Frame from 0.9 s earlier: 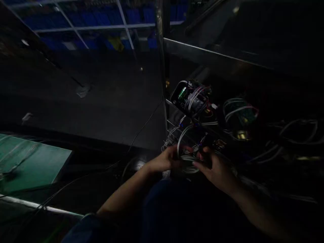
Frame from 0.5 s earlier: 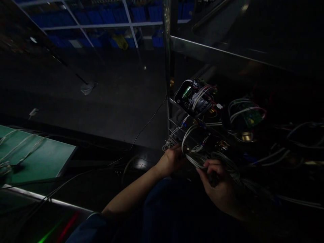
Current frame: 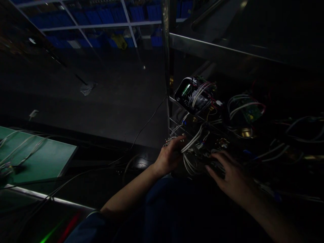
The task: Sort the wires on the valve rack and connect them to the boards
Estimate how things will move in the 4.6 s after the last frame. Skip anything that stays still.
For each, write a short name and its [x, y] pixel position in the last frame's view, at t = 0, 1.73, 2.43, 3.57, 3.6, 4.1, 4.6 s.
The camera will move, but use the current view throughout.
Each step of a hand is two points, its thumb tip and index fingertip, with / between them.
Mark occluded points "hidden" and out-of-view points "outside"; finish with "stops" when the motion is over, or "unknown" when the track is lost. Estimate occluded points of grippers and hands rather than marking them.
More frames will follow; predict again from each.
small dark wire cutters: [213, 164] [207, 168] [198, 178] [236, 180] [237, 181] [248, 198] [244, 189]
coiled white wire bundle: [192, 159] hidden [155, 157] [186, 157] [186, 157] hidden hidden
coiled white wire bundle: hidden hidden [223, 165] [223, 170] [224, 171] [245, 187] [246, 189]
right hand: [207, 163]/[208, 158] [203, 171]/[196, 167] [192, 176]/[189, 170] [227, 174]/[230, 176] [227, 175]/[230, 176] [245, 199]/[240, 191] [249, 199]/[238, 191]

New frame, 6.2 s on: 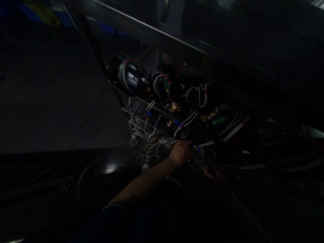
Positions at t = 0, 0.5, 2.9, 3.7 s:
small dark wire cutters: [195, 162] [212, 171] hidden [278, 205]
coiled white wire bundle: [198, 155] [196, 170] hidden hidden
coiled white wire bundle: hidden hidden [204, 157] [251, 190]
left hand: [192, 154]/[192, 142] [193, 162]/[196, 155] [208, 168]/[206, 163] [253, 205]/[242, 190]
right hand: [204, 168]/[202, 169] [209, 173]/[205, 159] unknown

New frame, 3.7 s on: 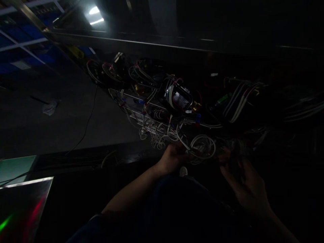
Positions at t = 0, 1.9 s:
small dark wire cutters: [235, 161] [197, 162]
coiled white wire bundle: [201, 146] [172, 136]
left hand: [197, 157]/[198, 150] [183, 148]/[185, 138]
right hand: [221, 167]/[222, 153] [194, 168]/[192, 161]

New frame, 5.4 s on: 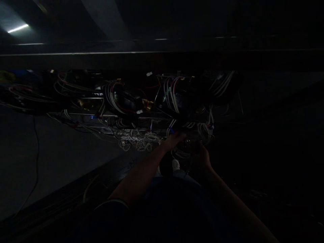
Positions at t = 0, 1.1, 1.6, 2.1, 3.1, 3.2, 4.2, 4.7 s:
coiled white wire bundle: [178, 148] [170, 140] [170, 142] [167, 143] [165, 146] [167, 145] [168, 152] [168, 152]
left hand: [185, 137]/[185, 138] [179, 147]/[179, 143] [172, 144]/[175, 140] [172, 143]/[174, 137] [172, 141]/[172, 139] [171, 141]/[171, 140] unknown
right hand: [188, 147]/[191, 145] [191, 156]/[187, 154] [181, 153]/[174, 153] [178, 149]/[171, 152] [175, 148]/[171, 152] [177, 147]/[175, 147] [188, 136]/[185, 129] [217, 129]/[217, 126]

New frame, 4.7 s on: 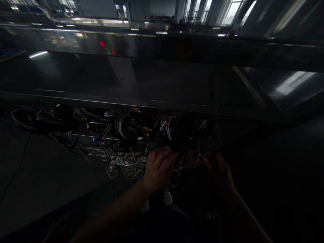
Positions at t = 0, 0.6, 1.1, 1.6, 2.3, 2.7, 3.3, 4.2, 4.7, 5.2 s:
small dark wire cutters: hidden hidden hidden [195, 174] [191, 164] [191, 161] [189, 149] [201, 154] [161, 154] [152, 166]
coiled white wire bundle: [192, 159] [190, 161] [186, 173] [183, 167] [177, 170] [180, 173] [182, 172] hidden hidden hidden
coiled white wire bundle: hidden hidden hidden hidden hidden hidden hidden hidden [141, 163] [135, 169]
left hand: [173, 158]/[176, 151] [171, 139]/[167, 140] [188, 173]/[189, 170] [181, 164]/[182, 170] [180, 163]/[184, 166] [183, 166]/[185, 171] [185, 181]/[182, 167] [158, 168]/[160, 165] [144, 167]/[143, 158] [131, 174]/[135, 175]
right hand: [202, 156]/[203, 154] [193, 161]/[201, 162] [199, 171]/[198, 170] [191, 175]/[190, 169] [196, 165]/[188, 154] [194, 163]/[183, 158] [182, 151]/[184, 143] [193, 155]/[196, 150] [151, 157]/[154, 150] [143, 168]/[146, 165]

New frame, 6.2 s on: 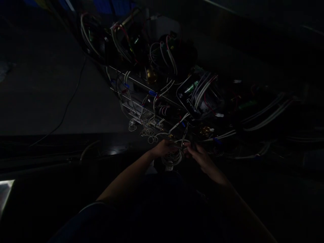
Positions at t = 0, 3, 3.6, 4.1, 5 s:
small dark wire cutters: [191, 146] [178, 152] [174, 146] [171, 142] [169, 134]
coiled white wire bundle: [174, 153] hidden [160, 143] stops
right hand: [187, 146]/[185, 145] [176, 159]/[173, 151] [174, 150]/[169, 140] [172, 148]/[166, 142] [164, 138]/[164, 135]

